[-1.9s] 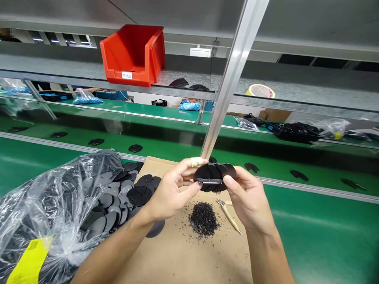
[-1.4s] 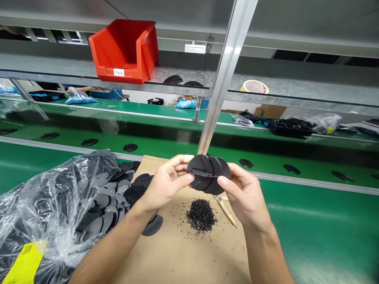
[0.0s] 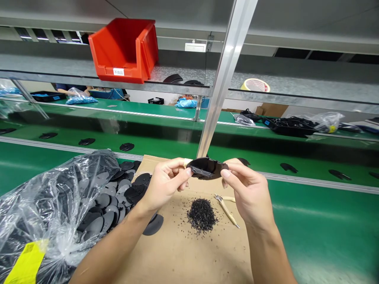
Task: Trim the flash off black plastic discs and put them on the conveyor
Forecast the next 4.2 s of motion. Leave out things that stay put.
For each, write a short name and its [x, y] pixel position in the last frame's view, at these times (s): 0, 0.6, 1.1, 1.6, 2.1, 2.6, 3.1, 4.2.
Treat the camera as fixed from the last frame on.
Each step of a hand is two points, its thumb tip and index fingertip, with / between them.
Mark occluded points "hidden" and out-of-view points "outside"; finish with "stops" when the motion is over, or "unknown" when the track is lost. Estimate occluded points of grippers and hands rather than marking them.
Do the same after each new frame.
cluster of black plastic discs on a sprue: [207, 168] [206, 166] [205, 170] [205, 172] [208, 176] [208, 185] [208, 192] [203, 189]
left hand: [195, 168]/[197, 165] [191, 164]/[190, 158] [188, 166]/[185, 164] [191, 167]/[187, 166] [193, 171]/[188, 169] [192, 181]/[189, 189] [197, 177]/[190, 185] [183, 177]/[189, 192]
right hand: [221, 169]/[219, 167] [226, 168]/[220, 165] [221, 169]/[223, 168] [209, 178]/[215, 168] [204, 184]/[216, 165] [220, 178]/[223, 184] [230, 188]/[219, 200] [223, 184]/[214, 197]

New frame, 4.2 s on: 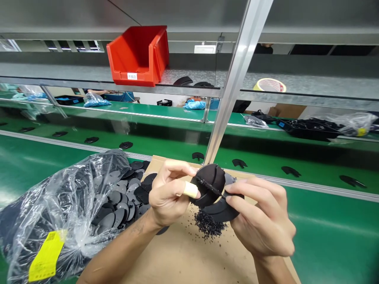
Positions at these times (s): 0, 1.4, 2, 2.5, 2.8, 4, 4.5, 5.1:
cluster of black plastic discs on a sprue: [213, 193] [214, 178] [211, 180] [212, 181] [216, 186] [229, 250] [237, 275] outside
yellow-handled flush cutters: [232, 210] [232, 210] [232, 210] [232, 210] [232, 210] [232, 210] [242, 216] outside
left hand: [192, 180]/[199, 196] [199, 172]/[198, 169] [203, 171]/[199, 169] [205, 176]/[200, 173] [208, 181]/[198, 180] [229, 239]/[231, 226] [238, 266]/[243, 268] [265, 271]/[262, 277]
right hand: [234, 189]/[225, 202] [220, 183]/[227, 186] [226, 177]/[225, 181] [228, 178]/[227, 182] [233, 184]/[231, 185] [239, 231]/[234, 222] [242, 220]/[239, 211] outside/[264, 278]

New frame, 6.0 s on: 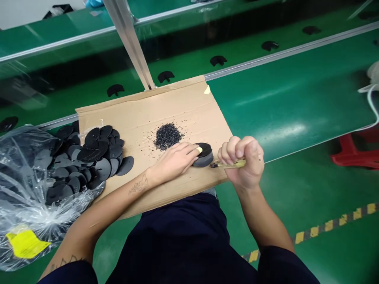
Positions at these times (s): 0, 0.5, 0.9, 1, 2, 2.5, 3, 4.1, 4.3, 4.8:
cluster of black plastic discs on a sprue: [203, 155] [201, 153] [202, 155] [201, 156] [212, 161] [200, 167] [206, 163] [210, 167] stops
yellow-handled flush cutters: [229, 164] [218, 153] [254, 162] [239, 162] [239, 158] [227, 185] [227, 187] [236, 180] [225, 170] [218, 167]
left hand: [197, 157]/[200, 153] [198, 149]/[198, 149] [194, 151]/[197, 150] [193, 155]/[198, 150] [196, 160]/[197, 161] [188, 169]/[190, 172] [195, 170]/[202, 170] [210, 178]/[212, 166] [207, 178]/[210, 167] [207, 177]/[210, 164]
right hand: [255, 138]/[240, 157] [245, 135]/[229, 150] [325, 138]/[283, 160] [285, 130]/[260, 153] [218, 157]/[223, 152] [206, 176]/[202, 172] [209, 177]/[207, 181] [279, 181]/[251, 191] [245, 166]/[228, 174] [238, 165]/[222, 170]

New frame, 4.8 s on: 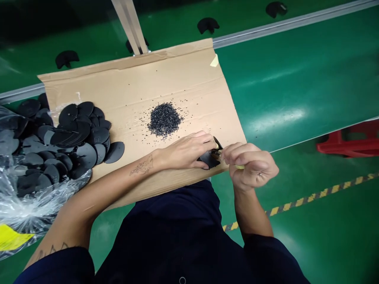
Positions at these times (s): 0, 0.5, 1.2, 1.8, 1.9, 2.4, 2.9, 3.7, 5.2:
cluster of black plastic discs on a sprue: [211, 155] [210, 155] [209, 158] [208, 158] [208, 158] [204, 158] [204, 156] [204, 153] [212, 145]
yellow-handled flush cutters: [230, 162] [221, 160] [218, 164] [216, 162] [215, 162] [206, 160] [205, 158] [212, 156] hidden
left hand: [209, 167]/[213, 153] [207, 165]/[211, 155] [208, 148]/[209, 152] [216, 149]/[210, 149] [215, 147]/[212, 149] [215, 146]/[211, 157] [209, 148]/[211, 153] [205, 143]/[195, 153] [172, 169]/[179, 165]
right hand: [259, 162]/[233, 165] [248, 156]/[226, 163] [275, 184]/[244, 186] [246, 165]/[224, 169] [244, 164]/[223, 168] [225, 160]/[211, 162] [225, 148]/[215, 156] [226, 145]/[227, 161] [223, 154]/[219, 165]

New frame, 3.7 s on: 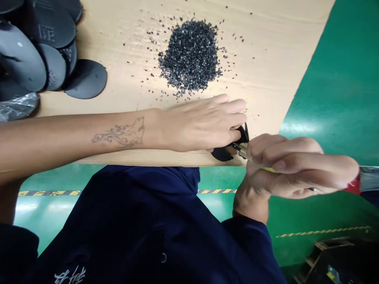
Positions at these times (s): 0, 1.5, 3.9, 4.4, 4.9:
cluster of black plastic discs on a sprue: [232, 144] [253, 128] stops
yellow-handled flush cutters: [255, 159] hidden hidden hidden outside
left hand: [244, 131]/[215, 135] [185, 153]/[196, 150] unknown
right hand: [319, 166]/[271, 175] [290, 172]/[257, 175] unknown

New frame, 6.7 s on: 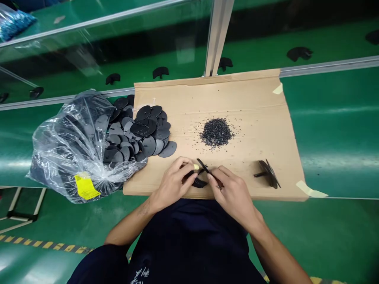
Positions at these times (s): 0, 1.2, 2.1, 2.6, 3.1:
yellow-handled flush cutters: hidden [195, 179] [183, 173] [178, 171] [201, 181]
curved black plastic piece on a sprue: [203, 174] [202, 175] [201, 175] [191, 168] [204, 174]
left hand: [196, 174]/[200, 170] [195, 174]/[199, 172] [189, 175]/[193, 168] [169, 172]/[169, 175] [193, 168]/[199, 172]
right hand: [211, 174]/[206, 178] [218, 178]/[202, 177] unknown

